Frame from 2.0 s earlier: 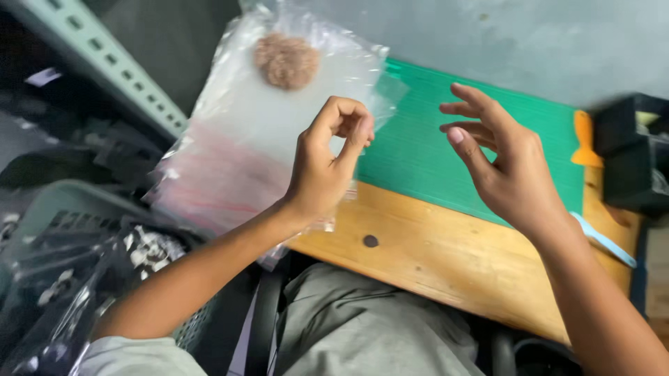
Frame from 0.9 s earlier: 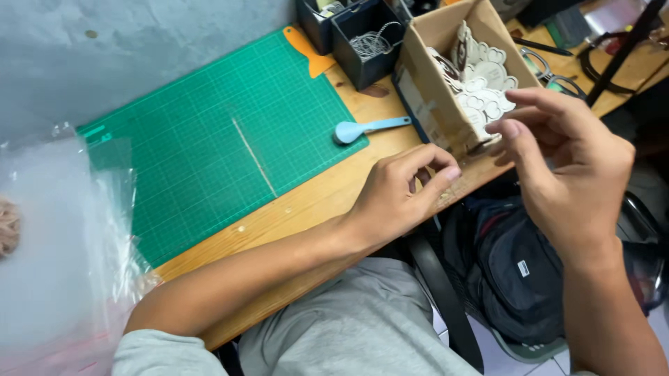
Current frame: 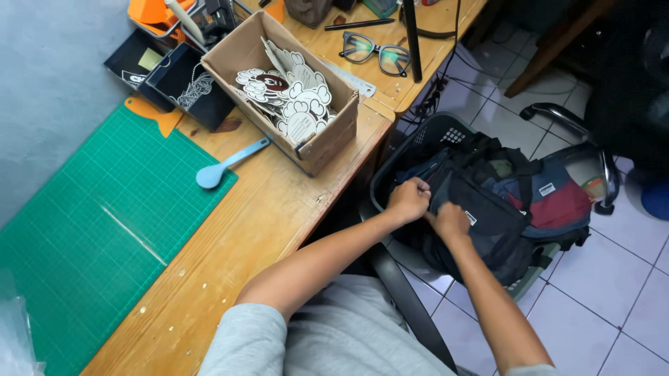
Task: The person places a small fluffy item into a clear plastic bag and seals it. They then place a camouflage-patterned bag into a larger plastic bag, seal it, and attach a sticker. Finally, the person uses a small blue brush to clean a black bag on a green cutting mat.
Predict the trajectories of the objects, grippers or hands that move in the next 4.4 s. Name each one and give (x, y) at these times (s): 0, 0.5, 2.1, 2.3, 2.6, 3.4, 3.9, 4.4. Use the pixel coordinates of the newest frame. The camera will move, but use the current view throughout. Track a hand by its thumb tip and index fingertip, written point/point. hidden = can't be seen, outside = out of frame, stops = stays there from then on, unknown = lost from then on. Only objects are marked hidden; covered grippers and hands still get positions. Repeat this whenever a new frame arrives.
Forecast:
black and gray shoulder bag: (473, 221) (471, 217) outside outside (129, 254) (138, 241) stops
small light blue brush: (228, 165) (228, 165) (228, 165) (228, 165) (207, 165) (125, 240) (29, 289) (33, 297)
left hand: (428, 192)/(428, 189) (419, 197)/(410, 192) outside outside (61, 349)/(40, 332) (24, 317)/outside (20, 325)/(4, 307) (27, 330)/outside
right hand: (426, 213)/(440, 215) (418, 206)/(424, 205) unknown

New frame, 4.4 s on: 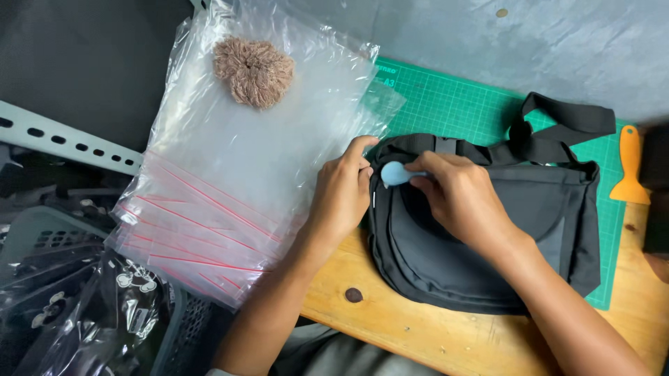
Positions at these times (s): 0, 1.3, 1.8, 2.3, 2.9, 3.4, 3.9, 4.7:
small light blue brush: (408, 174) (409, 188) (435, 143) (423, 163) (508, 178) (416, 160) (472, 190) (525, 216)
left hand: (366, 172)/(376, 142) (365, 188)/(371, 150) (360, 185)/(367, 157) (361, 187)/(370, 158) (364, 193)/(383, 157) (360, 193)/(368, 144) (420, 218)/(431, 179) (416, 229)/(431, 193)
right hand: (411, 191)/(407, 184) (415, 190)/(414, 185) (434, 155)/(437, 155) (436, 167)/(433, 163) (511, 190)/(508, 178) (423, 170)/(421, 162) (483, 201)/(484, 194) (535, 229)/(534, 223)

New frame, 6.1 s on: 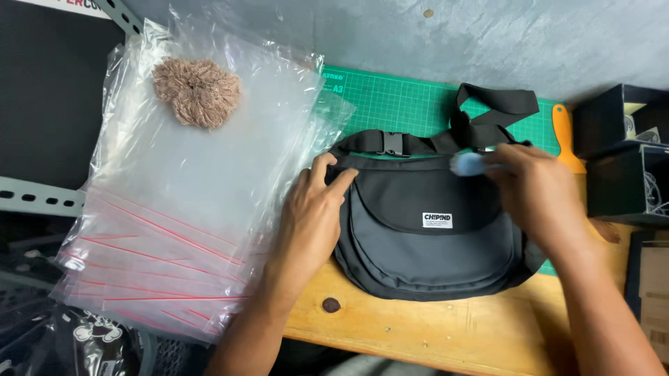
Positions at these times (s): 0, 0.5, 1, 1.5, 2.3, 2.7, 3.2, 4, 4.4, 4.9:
small light blue brush: (483, 166) (405, 220) (502, 233) (541, 188) (514, 198) (451, 191) (364, 219) (352, 213) (352, 233) (341, 208)
left hand: (335, 205)/(351, 176) (324, 202)/(357, 169) (402, 233)/(393, 188) (402, 208)/(396, 210) (409, 234)/(415, 230) (390, 213)/(389, 191) (322, 207)/(319, 216) (316, 202)/(315, 210) (317, 200)/(316, 205) (343, 260)/(322, 253)
right hand: (490, 174)/(487, 166) (413, 223)/(411, 220) (511, 230)/(507, 225) (542, 197)/(544, 188) (532, 210)/(515, 192) (468, 198)/(450, 188) (372, 219)/(364, 224) (367, 219)/(362, 226) (364, 230)/(344, 228) (360, 207)/(340, 200)

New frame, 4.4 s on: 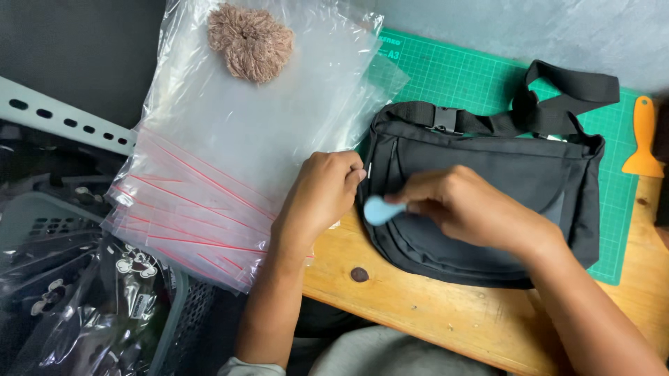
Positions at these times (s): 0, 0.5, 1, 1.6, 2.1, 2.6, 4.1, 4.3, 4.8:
black and gray shoulder bag: (480, 204) (480, 204) (480, 204) (481, 194) (505, 178) (496, 173) stops
small light blue brush: (395, 208) (386, 182) (410, 214) (393, 173) (447, 142) (432, 112) (404, 186) (413, 135) (420, 125)
left hand: (361, 171)/(359, 176) (380, 234)/(361, 224) (370, 228)/(362, 226) (361, 172)/(348, 180) (388, 149)/(383, 152) (384, 153)/(383, 152) (383, 148)/(384, 155) stops
right hand: (409, 207)/(387, 202) (406, 183)/(386, 173) (425, 203)/(401, 198) (395, 189)/(391, 139) (439, 159)/(439, 134) (426, 121)/(425, 113) (401, 180)/(404, 182) (420, 143)/(423, 146) (423, 138)/(424, 132)

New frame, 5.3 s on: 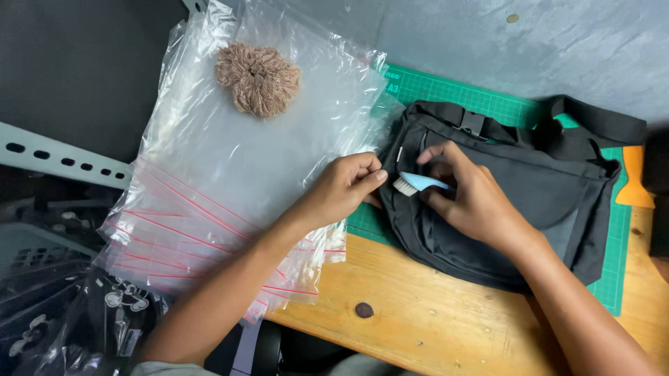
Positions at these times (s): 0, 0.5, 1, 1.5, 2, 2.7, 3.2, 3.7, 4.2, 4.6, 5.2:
small light blue brush: (429, 183) (408, 205) (419, 202) (441, 243) (469, 224) (467, 270) (556, 291) (593, 301) (534, 282) (595, 302) (591, 202)
left hand: (383, 172)/(383, 183) (383, 174)/(382, 185) (388, 180)/(374, 187) (409, 214)/(419, 215) (394, 203)/(402, 207) (416, 203)/(416, 205) (439, 230)/(426, 217) (478, 262)/(472, 258) (478, 256)/(467, 255) (552, 271)/(511, 250) (535, 248)/(512, 255)
right hand: (427, 197)/(423, 157) (411, 201)/(403, 200) (418, 213)/(412, 199) (442, 248)/(437, 233) (466, 232)/(465, 212) (469, 271)/(457, 258) (560, 301)/(555, 278) (593, 311)/(589, 290) (544, 288)/(543, 293) (593, 311)/(587, 289) (592, 203)/(602, 206)

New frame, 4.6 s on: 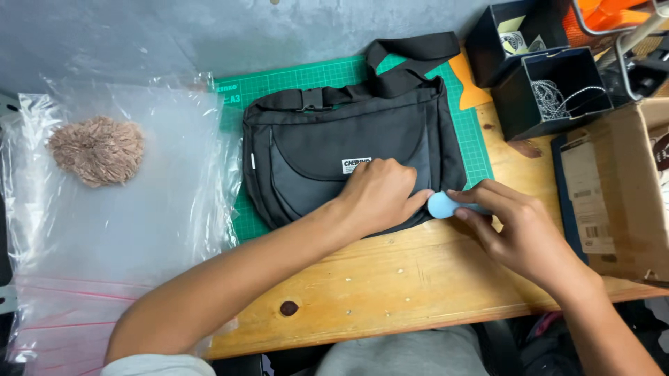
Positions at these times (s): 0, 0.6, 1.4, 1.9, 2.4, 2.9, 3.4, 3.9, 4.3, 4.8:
small light blue brush: (459, 206) (438, 121) (447, 133) (450, 132) (284, 155) (405, 120) (341, 158) (338, 145) (456, 102) (441, 109)
left hand: (430, 194)/(396, 192) (404, 183)/(391, 197) (402, 183)/(389, 193) (403, 213)/(397, 204) (385, 261)/(378, 228) (349, 235)/(348, 199) (349, 236)/(348, 199) (349, 238)/(348, 200) (346, 238)/(343, 206) (365, 225)/(345, 218)
right hand: (460, 215)/(450, 198) (440, 121)/(446, 120) (453, 143)/(456, 141) (456, 141)/(456, 139) (295, 152)/(295, 152) (403, 124)/(406, 119) (348, 155)/(347, 154) (349, 145)/(347, 146) (454, 103)/(459, 99) (439, 111)/(443, 104)

